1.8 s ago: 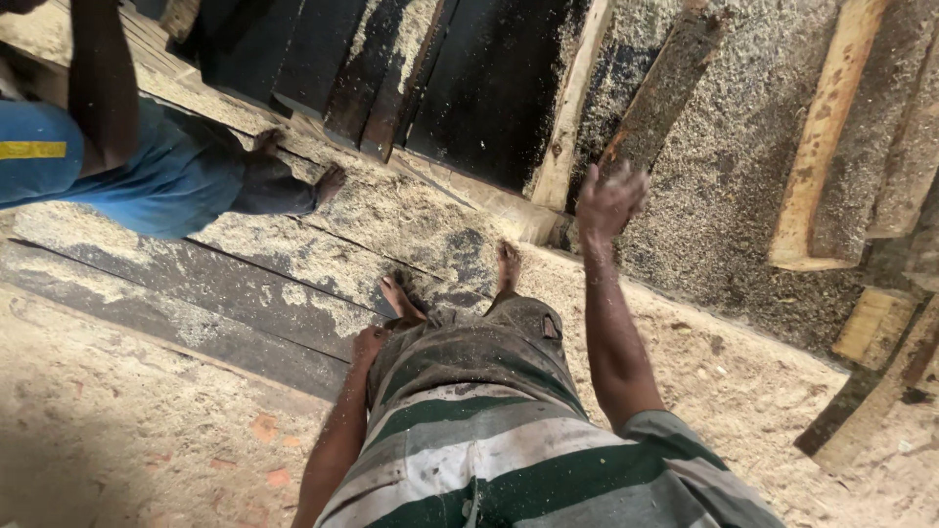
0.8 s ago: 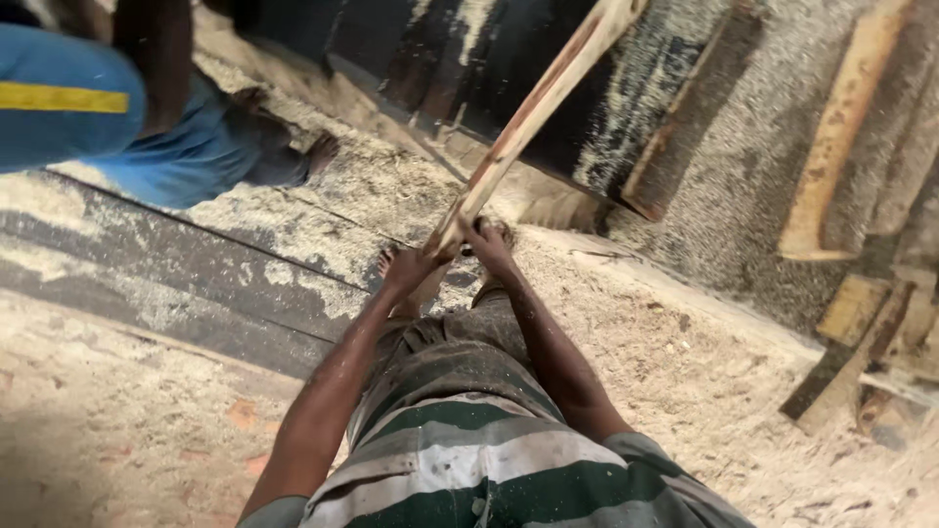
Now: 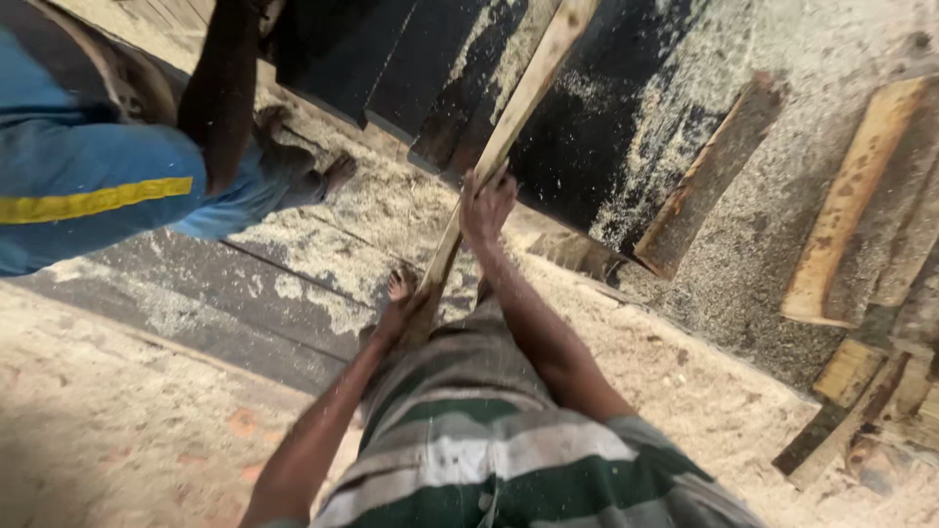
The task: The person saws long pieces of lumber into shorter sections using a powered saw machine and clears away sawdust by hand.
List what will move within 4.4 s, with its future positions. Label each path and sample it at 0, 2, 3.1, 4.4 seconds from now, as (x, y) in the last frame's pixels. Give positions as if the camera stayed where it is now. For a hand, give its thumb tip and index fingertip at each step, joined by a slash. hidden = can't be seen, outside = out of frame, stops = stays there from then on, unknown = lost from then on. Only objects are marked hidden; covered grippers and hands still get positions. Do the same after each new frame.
narrow pale wooden plank: (509, 129) (559, 19) hidden hidden
dark bark-covered plank: (712, 173) (712, 173) (529, 110) (617, 44)
left hand: (426, 289)/(426, 293) (561, 45)/(557, 0) (486, 192)/(480, 208) (409, 284)/(391, 287)
right hand: (471, 172)/(509, 157) (660, 134)/(703, 133) (500, 135)/(515, 135) (655, 39)/(638, 38)

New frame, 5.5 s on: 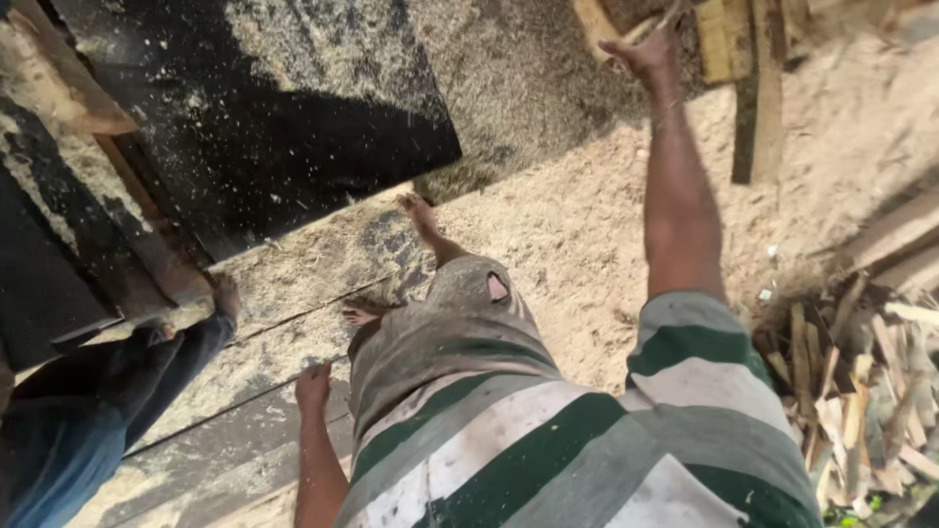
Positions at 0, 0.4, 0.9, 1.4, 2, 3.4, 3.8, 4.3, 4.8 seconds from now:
wide orange-edged wood slab: (624, 21) (558, 57) (389, 233) (341, 278) (311, 267) (259, 239) (249, 183) (283, 160) (262, 93)
left hand: (334, 351)/(324, 359) (352, 304)/(341, 295) (415, 321)/(362, 296) (409, 361)/(373, 339) (389, 320)/(381, 316) (338, 299)/(290, 274) (295, 212)/(247, 197) (278, 297)/(211, 314) (130, 488)/(99, 501)
right hand: (606, 46)/(647, 23) (557, 81)/(629, 51) (482, 226)/(444, 235) (400, 236)/(410, 224) (344, 229)/(344, 197) (329, 226)/(344, 193) (288, 144)/(308, 112) (290, 95)/(291, 76) (290, 78)/(309, 55)

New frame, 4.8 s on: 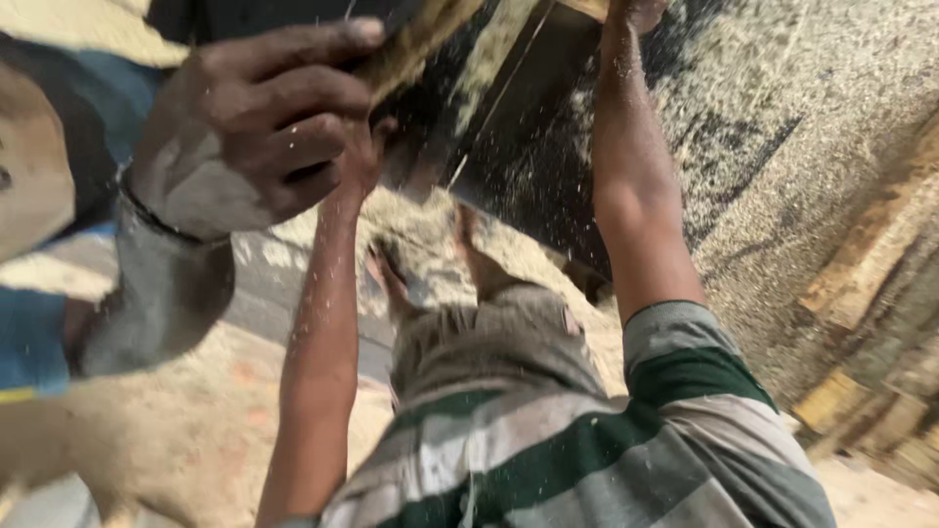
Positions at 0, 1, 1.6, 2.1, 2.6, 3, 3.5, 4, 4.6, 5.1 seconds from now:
wide orange-edged wood slab: (590, 7) (609, 78) (512, 133) (497, 106) (523, 72) (513, 88) (542, 43) hidden hidden (581, 150)
left hand: (339, 149)/(314, 130) (374, 246)/(357, 226) (432, 267)/(446, 229) (441, 199)/(448, 161) (450, 186)/(458, 149) (454, 177)/(454, 143) (501, 88)/(509, 41) (399, 226)/(390, 203) (362, 309)/(349, 291) (466, 267)/(471, 225)
right hand: (611, 24)/(625, 24) (676, 131)/(704, 127) (484, 114)/(562, 104) (495, 45)/(570, 34) (505, 154)/(528, 136) (511, 142)/(523, 126) (571, 53)/(576, 40) (590, 56)/(610, 42) (633, 124)/(642, 112) (589, 103)/(641, 106)

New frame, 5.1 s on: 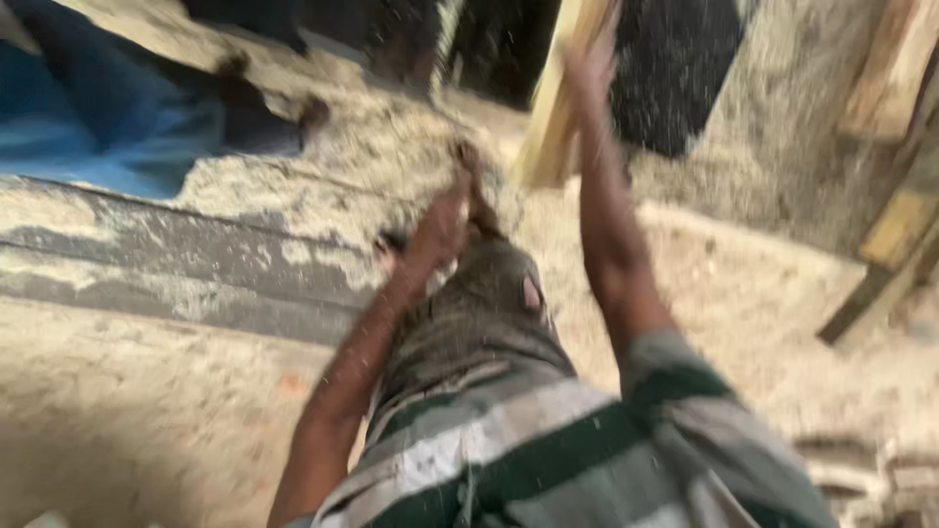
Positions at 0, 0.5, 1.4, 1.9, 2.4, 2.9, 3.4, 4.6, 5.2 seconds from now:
wide orange-edged wood slab: (566, 88) (474, 79) (461, 52) (500, 15) outside (531, 32) (536, 86) (480, 77) (469, 39)
left hand: (475, 228)/(469, 186) (443, 218)/(439, 183) (433, 155)/(429, 118) (466, 75)/(471, 34) (477, 147)/(479, 114) (411, 254)/(405, 235) (453, 268)/(450, 245) (461, 156)/(464, 102) (466, 123)/(446, 81)
right hand: (560, 32)/(616, 21) (458, 71)/(515, 42) (490, 110)/(486, 87) (528, 35)/(527, 16) outside (560, 123)/(580, 92) (626, 72)/(640, 60) unknown

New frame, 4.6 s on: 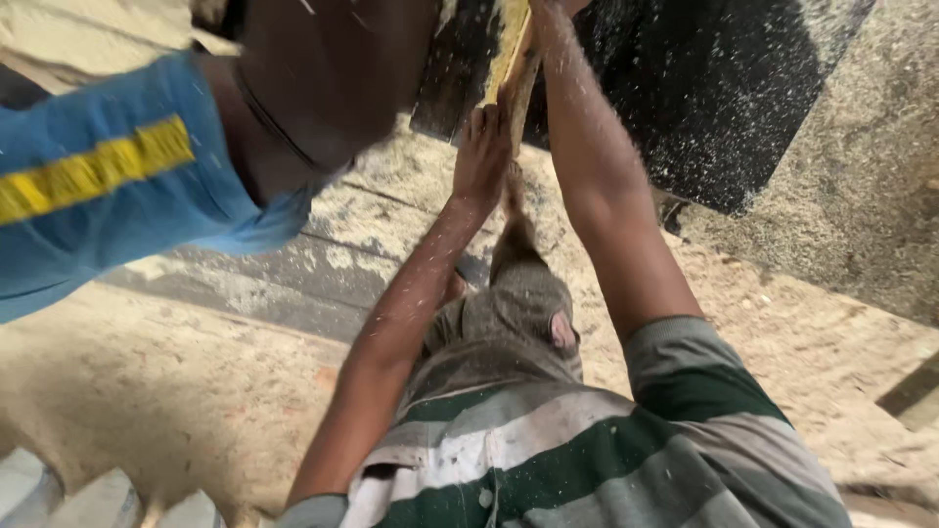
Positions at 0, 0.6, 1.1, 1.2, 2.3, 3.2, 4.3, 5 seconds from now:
wide orange-edged wood slab: (516, 66) (507, 22) outside outside hidden hidden hidden hidden
rough brown wood slab: outside outside outside outside outside (667, 186) (573, 61) (557, 54)
left hand: (490, 151)/(496, 94) (498, 115)/(478, 68) (488, 7)/outside outside (441, 245)/(425, 225) (520, 272)/(491, 219) (520, 145)/(516, 144) (538, 104)/(533, 123)

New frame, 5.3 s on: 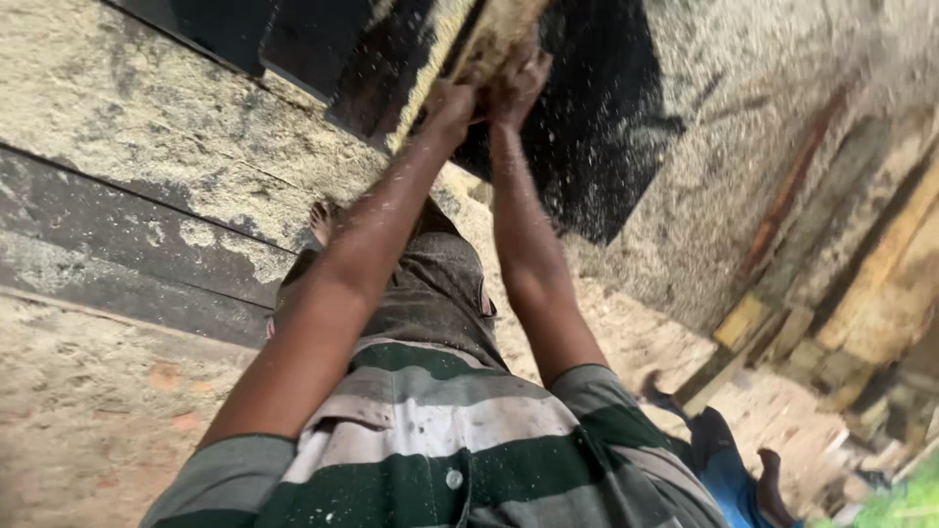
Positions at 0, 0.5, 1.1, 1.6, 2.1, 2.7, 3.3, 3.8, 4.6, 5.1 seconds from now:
rough brown wood slab: (499, 37) (506, 24) (536, 46) (559, 63) (495, 134) (398, 94) (457, 26) (475, 71) (500, 134) (422, 96)
left hand: (474, 80)/(458, 90) (474, 91)/(478, 97) (316, 302)/(317, 287) (287, 280)/(285, 267) (402, 272)/(400, 222) (354, 197)/(351, 167) (427, 39)/outside (347, 255)/(340, 226) (386, 256)/(392, 210) (366, 223)/(373, 205)
right hand: (522, 41)/(523, 33) (550, 1)/(545, 8) (562, 76)/(572, 76) (591, 220)/(607, 221) (467, 118)/(525, 99) (375, 82)/(437, 66) (488, 17)/outside unknown

